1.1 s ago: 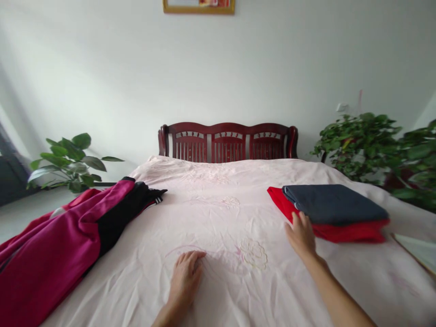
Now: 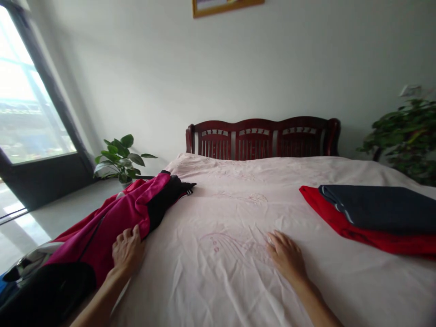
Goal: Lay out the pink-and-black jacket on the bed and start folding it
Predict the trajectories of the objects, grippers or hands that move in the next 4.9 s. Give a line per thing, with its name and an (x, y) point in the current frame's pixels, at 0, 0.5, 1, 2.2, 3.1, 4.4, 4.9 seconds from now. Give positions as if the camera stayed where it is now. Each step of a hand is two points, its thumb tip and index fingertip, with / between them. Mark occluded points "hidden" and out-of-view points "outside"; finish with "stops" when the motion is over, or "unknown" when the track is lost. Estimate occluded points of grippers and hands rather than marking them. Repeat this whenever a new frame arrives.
pink-and-black jacket: (109, 236) (135, 228) (204, 239) (209, 249) (213, 241) (225, 254) (242, 244)
left hand: (143, 237)/(138, 226) (172, 209)/(172, 214) (223, 248)/(229, 239) (204, 243)/(203, 232) (205, 276)/(219, 275) unknown
right hand: (270, 243)/(268, 235) (270, 243)/(268, 234) (271, 242)/(269, 236) (256, 262)/(236, 238) (237, 223)/(240, 221) (237, 211)/(240, 209) (293, 219)/(295, 212)

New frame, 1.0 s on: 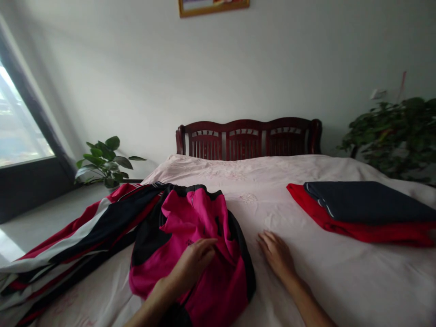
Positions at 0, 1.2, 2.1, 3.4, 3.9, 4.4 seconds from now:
pink-and-black jacket: (191, 243) (197, 253) (202, 244) (216, 256) (230, 245) (236, 241)
left hand: (212, 251)/(219, 241) (194, 247)/(193, 236) (194, 281)/(209, 279) unknown
right hand: (261, 241)/(258, 235) (246, 262)/(226, 239) (227, 224)/(230, 222) (228, 211)/(230, 210) (280, 217)/(282, 209) (266, 283)/(266, 243)

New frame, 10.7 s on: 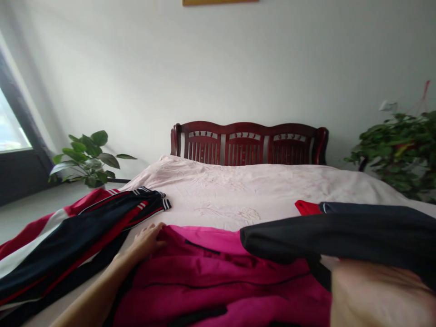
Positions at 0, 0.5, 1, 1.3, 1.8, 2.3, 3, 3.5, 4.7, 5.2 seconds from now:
pink-and-black jacket: (221, 280) (222, 265) (227, 268) (224, 272) (224, 277) (225, 286) (227, 273) (227, 272) (235, 284) (228, 286)
left hand: (163, 239)/(165, 229) (165, 209)/(157, 202) unknown

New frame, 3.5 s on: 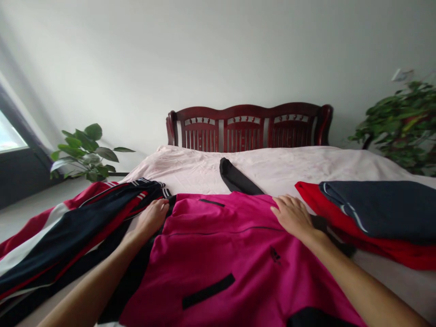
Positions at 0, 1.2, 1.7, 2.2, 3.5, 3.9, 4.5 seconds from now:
pink-and-black jacket: (228, 253) (235, 263) (229, 265) (227, 269) (230, 259) (230, 259) (230, 245)
left hand: (168, 205)/(169, 204) (146, 297)/(138, 314) (157, 298)/(169, 280) unknown
right hand: (273, 208)/(273, 200) outside (293, 318)/(276, 288) outside (301, 265)/(285, 248) (297, 242)/(294, 226) (297, 241)/(294, 227)

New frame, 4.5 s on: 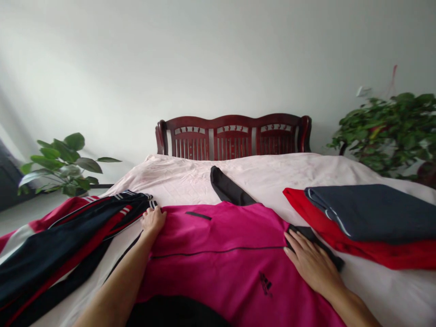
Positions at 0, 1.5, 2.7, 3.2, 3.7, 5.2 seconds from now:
pink-and-black jacket: (221, 259) (225, 314) (222, 260) (220, 262) (220, 274) (217, 288)
left hand: (165, 210)/(159, 210) (151, 294)/(154, 282) (131, 254)/(130, 253) (121, 264)/(120, 265) (107, 299)/(107, 305) outside/(102, 321)
right hand: (287, 249)/(283, 234) outside (302, 237)/(296, 233) (311, 268)/(302, 257) (327, 291)/(325, 277) (141, 314)/(135, 306)

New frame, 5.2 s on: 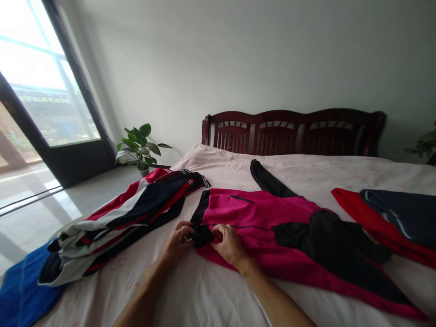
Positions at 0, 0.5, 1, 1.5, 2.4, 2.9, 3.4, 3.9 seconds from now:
left hand: (192, 241)/(194, 237) (189, 246)/(189, 241) (197, 247)/(200, 237) (200, 240)/(198, 246) (197, 218)/(197, 219) (197, 213)/(196, 212) (198, 211)/(196, 216) (198, 210)/(200, 217)
right hand: (215, 241)/(212, 235) (208, 253)/(217, 244) (211, 242)/(213, 222) (208, 235)/(208, 234) (215, 227)/(212, 227) (215, 229)/(213, 229) (213, 230)/(211, 229) (219, 225)/(214, 222)

